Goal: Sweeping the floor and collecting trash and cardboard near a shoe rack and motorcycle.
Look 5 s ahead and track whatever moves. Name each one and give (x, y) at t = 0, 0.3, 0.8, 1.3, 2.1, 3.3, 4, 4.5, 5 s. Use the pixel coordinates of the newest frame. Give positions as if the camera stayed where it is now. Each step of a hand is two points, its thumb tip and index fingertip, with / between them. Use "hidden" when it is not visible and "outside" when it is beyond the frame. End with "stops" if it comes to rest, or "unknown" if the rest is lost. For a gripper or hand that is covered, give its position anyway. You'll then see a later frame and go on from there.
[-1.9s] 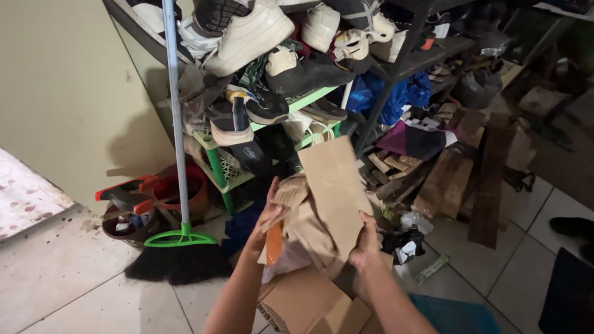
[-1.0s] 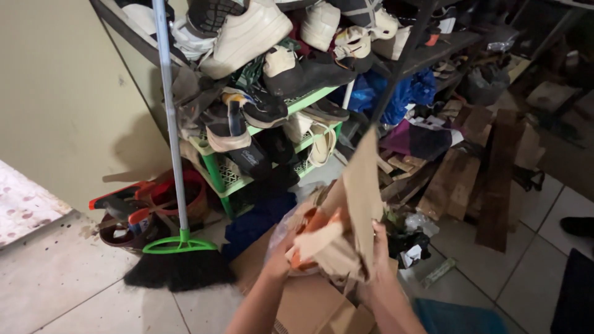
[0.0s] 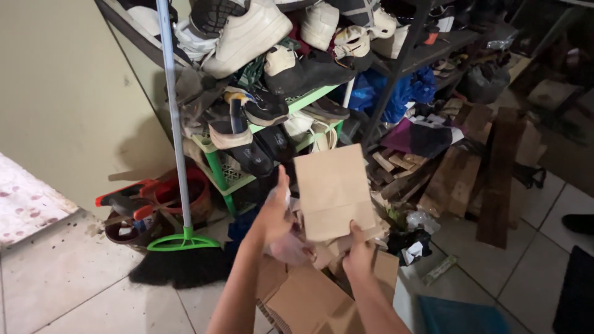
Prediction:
bundle of brown cardboard scraps: (336, 206) (323, 231) (336, 244) (349, 217) (343, 229) (327, 220) (304, 246) (317, 242) (310, 243)
clear plastic bag: (290, 243) (277, 249) (287, 240) (295, 266) (302, 229) (306, 240) (301, 263) (311, 253) (303, 254)
left hand: (291, 215)/(279, 166) (271, 205)/(246, 166) (270, 220)/(255, 173) (303, 236)/(312, 186) (304, 238)/(310, 192) (311, 224)/(280, 194) (296, 224)/(275, 199) (298, 221)/(291, 200) (317, 249)/(288, 206)
right hand: (354, 222)/(361, 212) (343, 252)/(350, 237) (352, 262)/(352, 245) (326, 249)/(324, 226) (324, 240)/(327, 231) (305, 249)/(297, 233) (293, 263)/(296, 231) (303, 240)/(311, 215) (329, 252)/(337, 236)

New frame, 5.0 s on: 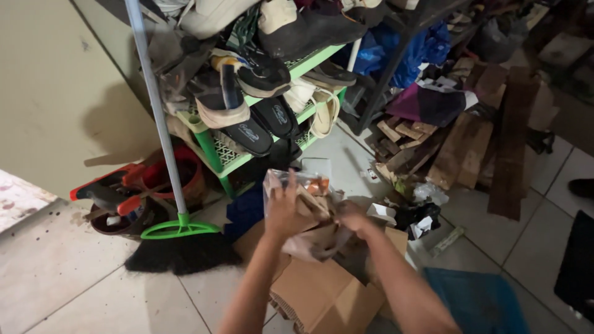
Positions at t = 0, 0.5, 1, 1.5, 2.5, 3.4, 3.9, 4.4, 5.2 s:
bundle of brown cardboard scraps: (316, 212) (282, 211) (309, 172) (292, 171) (286, 206) (300, 185) (290, 180) (297, 184) (277, 167)
clear plastic bag: (308, 223) (284, 210) (314, 174) (300, 178) (279, 203) (300, 194) (301, 191) (300, 191) (287, 177)
large flattened cardboard sheet: (316, 289) (316, 289) (316, 289) (318, 265) (354, 103) (407, 112) (463, 90) stops
crumpled black plastic: (418, 218) (418, 218) (418, 218) (418, 218) (418, 218) (410, 221) (407, 222) (328, 164) hidden
left hand: (323, 218)/(295, 171) (312, 215)/(301, 196) (275, 166)/(272, 144) (277, 158)/(247, 131) (286, 175)/(268, 155) (283, 165)/(282, 154) (268, 153)/(272, 141) (282, 161)/(284, 143) (252, 146)/(250, 131)
right hand: (331, 219)/(339, 203) (323, 210)/(319, 206) (355, 164)/(366, 152) (331, 250)/(337, 235) (395, 155)/(397, 147) (424, 189)/(422, 180) (400, 226)/(421, 209) (339, 183)/(348, 169) (360, 193)/(372, 184)

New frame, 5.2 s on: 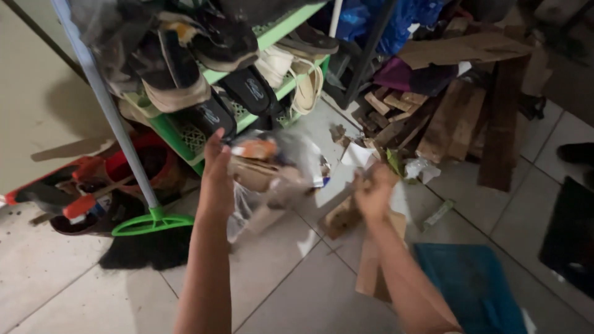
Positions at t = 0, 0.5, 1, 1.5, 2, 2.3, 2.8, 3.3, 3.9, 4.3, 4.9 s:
clear plastic bag: (271, 181) (269, 192) (253, 229) (262, 208) (241, 206) (245, 194) (255, 178) (261, 177) (261, 184) (249, 204) (250, 211)
small folded cardboard box: (379, 260) (384, 173) (268, 185) (240, 182) (211, 191) (221, 176) (240, 161) (249, 161) (248, 166) (228, 188) hidden
white paper sheet: hidden hidden hidden (296, 166) (296, 166) (296, 166) (307, 134) (326, 130) (369, 122) (251, 167) (226, 220)
small folded white carton piece: (358, 156) (358, 156) (358, 156) (358, 156) (358, 156) (358, 156) (358, 156) (338, 158) (311, 160) hidden hidden
left hand: (226, 152)/(222, 133) (228, 160)/(228, 143) (224, 163)/(218, 144) (220, 160)/(218, 143) (185, 174)/(183, 161) (200, 170)/(196, 161) (217, 165)/(214, 158) (225, 163)/(226, 158) (231, 163)/(229, 156) (211, 167)/(201, 157) (195, 161)/(206, 151)
right hand: (355, 185)/(367, 174) (387, 156)/(427, 138) (301, 176)/(325, 146) (240, 199)/(275, 180) (229, 210)/(232, 187) (315, 164)/(320, 162) (322, 149)/(331, 144) (337, 157)/(336, 143) (334, 153)/(338, 141) (287, 182)/(277, 159) (253, 210)/(246, 195)

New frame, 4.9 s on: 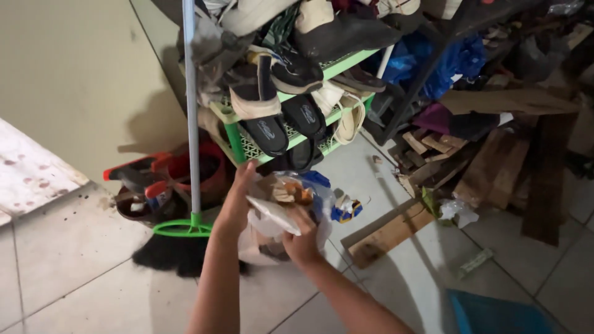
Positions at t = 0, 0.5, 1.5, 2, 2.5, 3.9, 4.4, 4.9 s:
clear plastic bag: (283, 218) (311, 240) (285, 219) (297, 203) (275, 216) (283, 211) (289, 212) (294, 208)
small folded cardboard box: hidden hidden hidden (295, 179) (269, 201) (281, 192) (288, 181) (292, 178)
white paper sheet: (275, 214) (323, 178) (286, 198) hidden hidden hidden (269, 208) (291, 190)
blue cloth: (329, 197) (329, 197) (329, 197) (329, 197) (329, 202) (375, 120) (338, 194) (338, 194)
left hand: (246, 163)/(254, 157) (265, 162)/(282, 154) (290, 184)/(288, 167) (278, 201)/(269, 189) (251, 199)/(243, 195) (277, 196)/(256, 189) (259, 167)/(268, 165) (263, 168)/(271, 162)
right hand: (286, 218)/(282, 203) (289, 204)/(292, 191) (277, 198)/(283, 177) (293, 212)/(287, 204) (338, 217)/(345, 202) (444, 40)/(450, 25) (311, 165)/(315, 154) (291, 210)/(286, 198)

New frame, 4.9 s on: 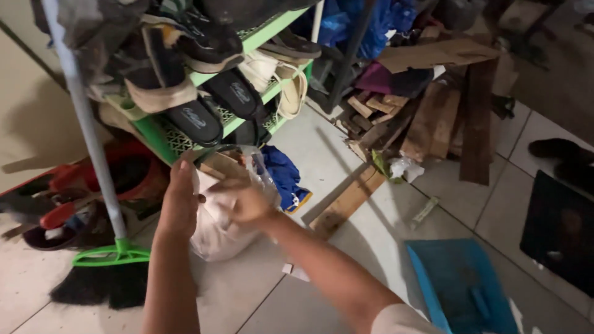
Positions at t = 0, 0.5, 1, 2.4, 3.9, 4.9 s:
clear plastic bag: (232, 204) (228, 195) (237, 194) (218, 209) (209, 201) (266, 163)
small folded cardboard box: (223, 169) (226, 169) (231, 166) (221, 175) (208, 170) (266, 127)
white paper sheet: (212, 197) (202, 190) (209, 194) hidden hidden (252, 165)
crumpled clear and green wrappers: (400, 168) (400, 168) (400, 161) (181, 198) hidden (227, 187)
left hand: (180, 165)/(193, 153) (179, 152)/(185, 142) (190, 153)/(194, 142) (149, 172)/(165, 153) (161, 160)/(158, 145) (195, 126)/(192, 106)
right hand: (229, 207)/(219, 194) (401, 192)/(415, 193) (378, 184)/(399, 170) (193, 186)/(201, 168) (184, 193)/(181, 187) (327, 113)/(325, 113)

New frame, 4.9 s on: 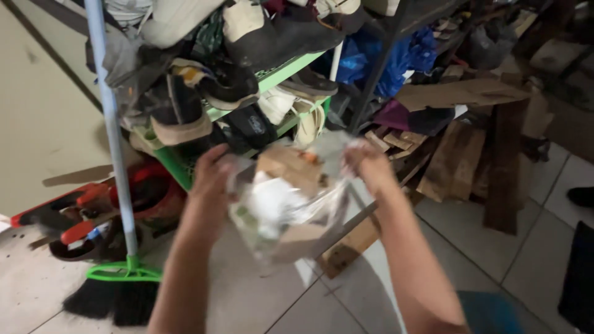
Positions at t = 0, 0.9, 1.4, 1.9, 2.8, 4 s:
clear plastic bag: (288, 199) (341, 133) stops
small folded cardboard box: (290, 167) (339, 114) (339, 114) (339, 114) (339, 114) hidden
white paper sheet: (276, 200) (344, 135) stops
blue cloth: hidden (292, 195) (298, 193) (305, 133) outside outside
crumpled clear and green wrappers: (251, 223) (336, 162) hidden hidden hidden hidden
green broom with black bristles: (128, 274) (128, 274) (128, 274) (128, 274) (188, 151) outside
blue dustpan: (487, 314) (487, 314) (487, 314) hidden hidden outside
left hand: (227, 167)/(226, 149) (294, 157)/(291, 148) (258, 206)/(258, 201) (223, 159)/(227, 161) outside unknown
right hand: (348, 153)/(346, 153) (295, 213)/(301, 188) (313, 176)/(320, 149) (326, 108)/(342, 62) outside unknown

